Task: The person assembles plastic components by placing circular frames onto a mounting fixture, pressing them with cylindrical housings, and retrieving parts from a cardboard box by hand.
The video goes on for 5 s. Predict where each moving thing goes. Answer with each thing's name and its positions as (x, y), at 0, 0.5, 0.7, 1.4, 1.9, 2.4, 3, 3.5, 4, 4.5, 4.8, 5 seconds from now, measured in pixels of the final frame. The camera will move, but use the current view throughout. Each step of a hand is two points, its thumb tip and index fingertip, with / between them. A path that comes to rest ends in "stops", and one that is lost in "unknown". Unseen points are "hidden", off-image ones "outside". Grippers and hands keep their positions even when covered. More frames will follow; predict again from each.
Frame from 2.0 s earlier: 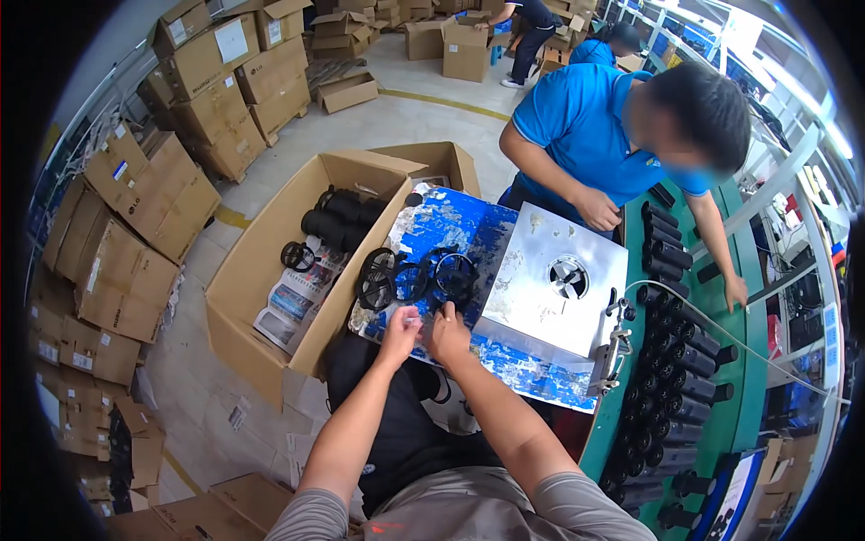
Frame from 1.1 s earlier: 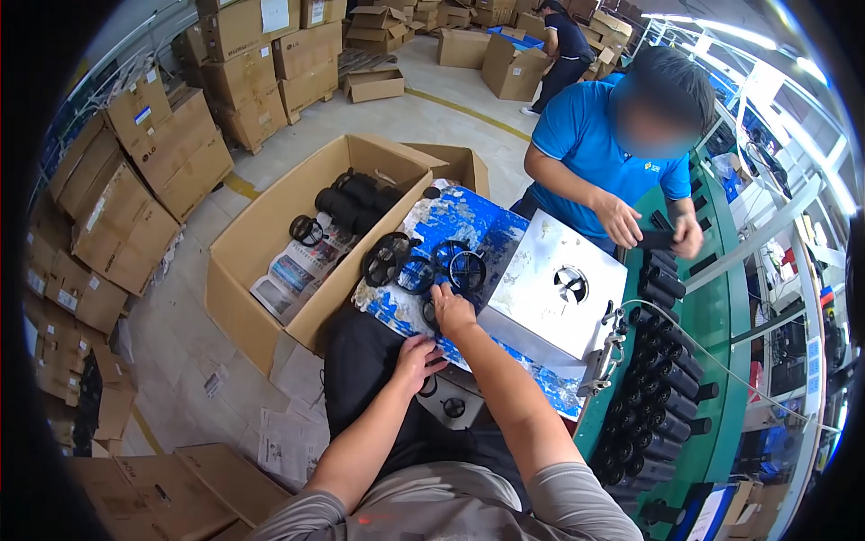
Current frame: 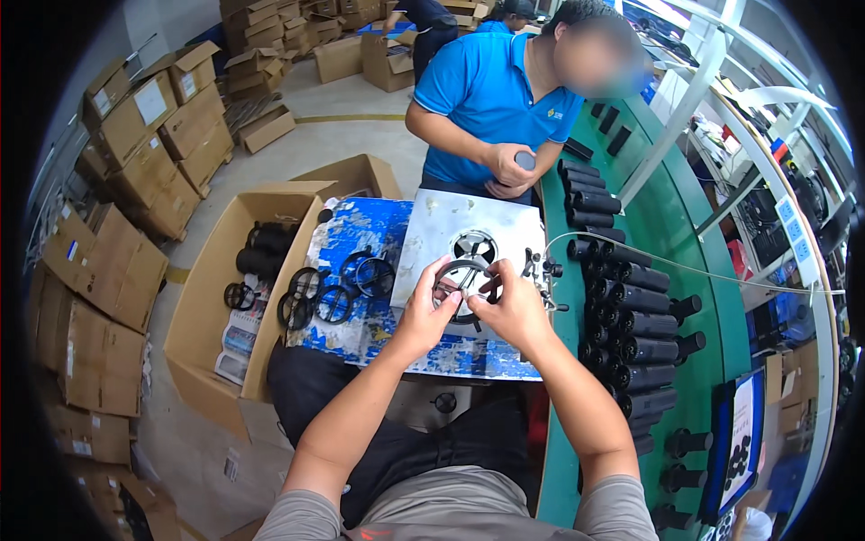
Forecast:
black plastic ring frame: (465, 287) (475, 251) (481, 251) (481, 248) (473, 247) (446, 250) (485, 255) stops
left hand: (459, 298)/(450, 265) (467, 248)/(463, 228) (471, 251)/(468, 229) (480, 272)/(473, 222) (466, 274)/(465, 257) (439, 269)/(444, 260) (383, 386)/(385, 380) (384, 382)/(384, 383) (373, 363)/(374, 365) (386, 374)/(385, 376) (387, 386)/(389, 384) (375, 405)/(376, 400)
right hand: (472, 300)/(493, 275) (479, 251)/(498, 230) (487, 254)/(504, 238) (576, 299)/(572, 285) (491, 244)/(498, 225) (443, 245)/(450, 241) (512, 465)/(509, 467) (504, 446)/(500, 455) (507, 439)/(496, 449) outside/(723, 529) outside/(718, 539) (735, 489)/(746, 449)

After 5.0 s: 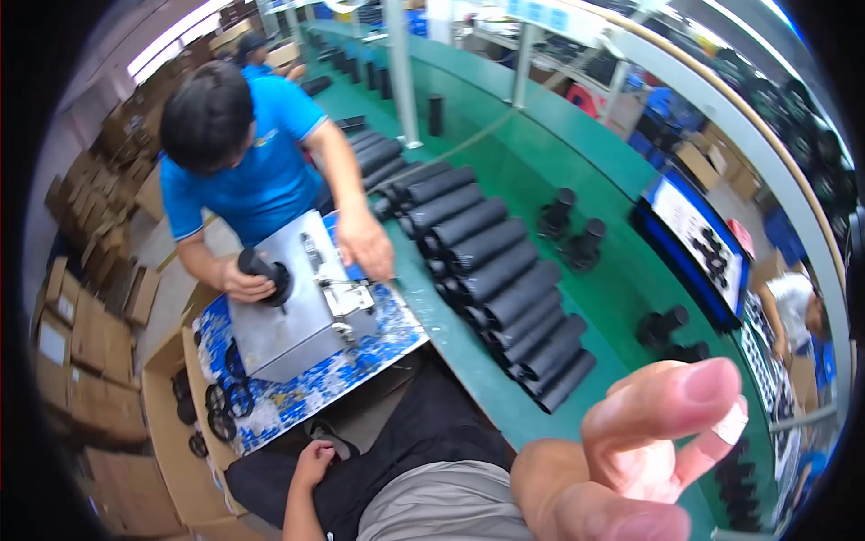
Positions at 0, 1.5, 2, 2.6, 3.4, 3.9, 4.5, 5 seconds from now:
black plastic ring frame: hidden (244, 353) (249, 338) (235, 409) (272, 294) (285, 278) (285, 281) (280, 275)
left hand: (331, 451)/(331, 447) (260, 362)/(270, 368) (259, 341)/(271, 351) (234, 399)/(234, 395) (285, 297)/(271, 285) (286, 283)/(273, 269) (289, 290)/(270, 274) (297, 294)/(276, 265)
right hand: (662, 344)/(595, 292) (407, 394)/(403, 407) (406, 406)/(405, 407) (332, 423)/(322, 409) (289, 299)/(294, 268) (303, 275)/(302, 249) (305, 275)/(296, 253) (385, 244)/(376, 238)

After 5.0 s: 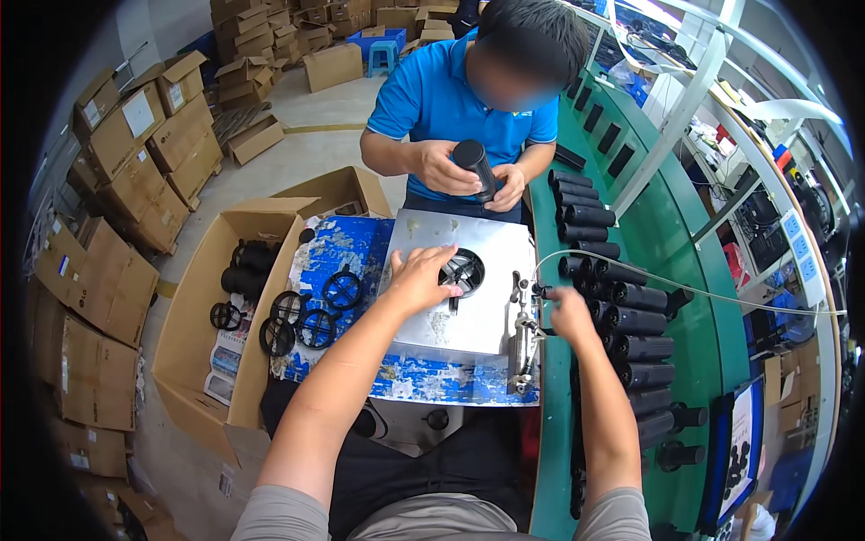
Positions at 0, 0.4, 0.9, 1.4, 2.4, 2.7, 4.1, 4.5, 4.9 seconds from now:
black plastic ring frame: (342, 289) (342, 289) (342, 289) (342, 289) (342, 289) (342, 289) hidden hidden (534, 482)
left hand: (458, 297)/(453, 253) (457, 299)/(457, 265) (456, 302)/(455, 269) (458, 302)/(446, 251) (462, 300)/(451, 250) (457, 302)/(450, 278) (327, 250)/(317, 245) (358, 355)/(347, 346) (527, 508)/(530, 501)
right hand: (555, 307)/(550, 295) (539, 280)/(520, 264) (484, 276)/(466, 269) (494, 286)/(467, 274) (563, 337)/(556, 318) (554, 302)/(551, 285) (510, 504)/(510, 502) (498, 529)/(504, 533) (504, 533)/(509, 536)

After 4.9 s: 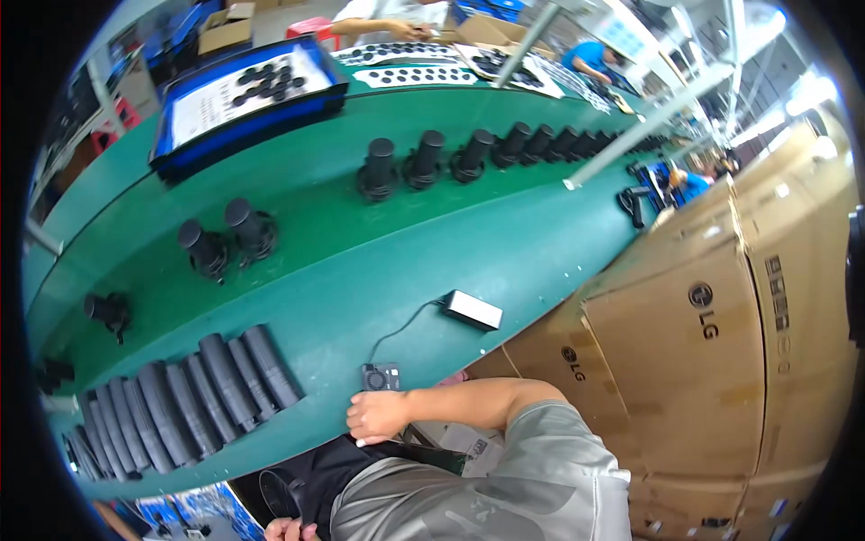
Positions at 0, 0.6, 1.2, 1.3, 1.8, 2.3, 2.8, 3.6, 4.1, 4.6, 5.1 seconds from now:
black plastic ring frame: (283, 494) (313, 498) (276, 521) (274, 529) outside outside outside stops
left hand: (305, 526)/(297, 523) (309, 526)/(312, 519) (282, 526)/(266, 513) (282, 532)/(260, 519) outside outside outside outside outside outside outside
right hand: (363, 447)/(367, 435) (304, 497)/(286, 477) (284, 524)/(267, 508) (278, 534)/(262, 522) outside outside outside outside (176, 481)/(171, 486) outside outside

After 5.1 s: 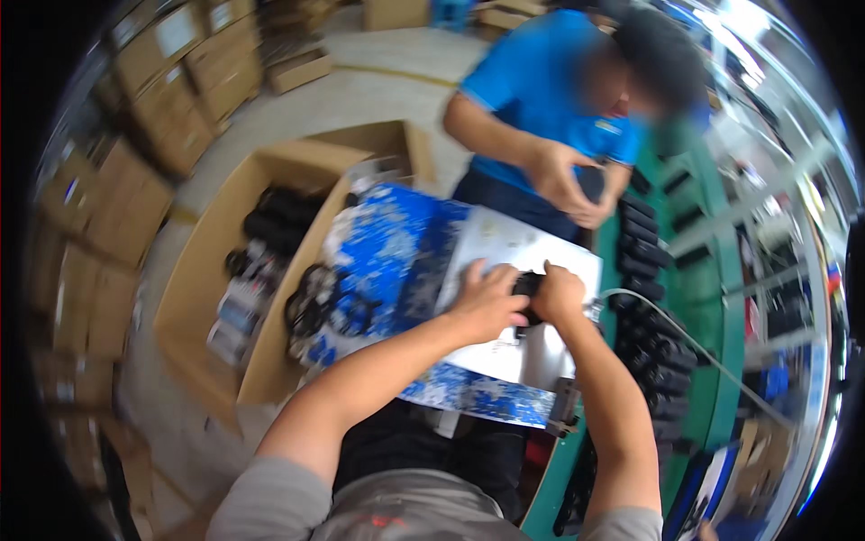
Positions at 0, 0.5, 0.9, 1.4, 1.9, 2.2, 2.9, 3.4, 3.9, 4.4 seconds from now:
black plastic ring frame: (354, 314) (354, 314) (362, 316) (498, 514) (455, 445) (454, 440) (479, 440) (530, 316) (530, 294) (544, 302)
left hand: (520, 326)/(516, 312) (405, 335)/(400, 329) (366, 333)/(360, 329) (448, 505)/(464, 507) (454, 459)/(459, 429) (447, 449)/(449, 423) (464, 437)/(463, 411) (516, 311)/(514, 285) (519, 295)/(520, 264) (531, 321)/(538, 278)
right hand: (537, 294)/(545, 276) (561, 342)/(574, 329) (449, 478)/(449, 470) (513, 514)/(515, 480) (452, 454)/(465, 437) (451, 453)/(464, 435) (479, 443)/(508, 431) (535, 316)/(560, 295) (537, 299)/(556, 279) (601, 374)/(599, 364)

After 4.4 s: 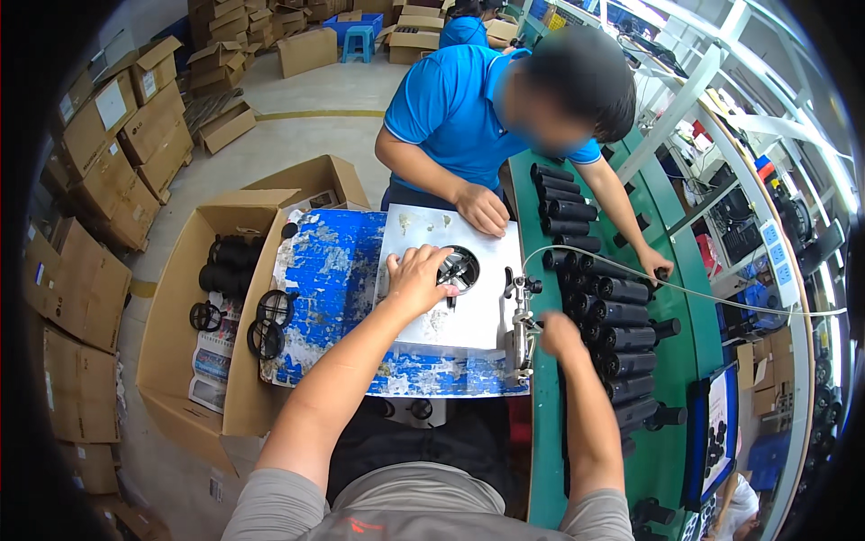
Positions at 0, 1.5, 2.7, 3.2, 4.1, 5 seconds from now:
black plastic ring frame: (457, 269) (438, 275) (438, 275) (438, 275) hidden hidden
black plastic ring frame: (265, 338) (262, 339) (383, 411) (371, 414) (363, 420) (418, 368)
pair of black ring frames: (205, 316) (205, 316) (217, 323) (247, 277) (327, 364) (327, 364)
black plastic ring frame: (242, 336) (242, 336) (242, 336) (243, 345) (245, 356) (317, 320)
left hand: (455, 293)/(449, 252) (290, 337)/(274, 337) (216, 330)/(212, 321) (238, 290)/(234, 269) (229, 352)/(226, 354) (351, 334)/(340, 311)
right hand: (548, 327)/(543, 320) (396, 411)/(389, 403) (398, 402)/(400, 400) (384, 418)/(387, 408) (378, 413)/(378, 407) (422, 374)/(435, 364)

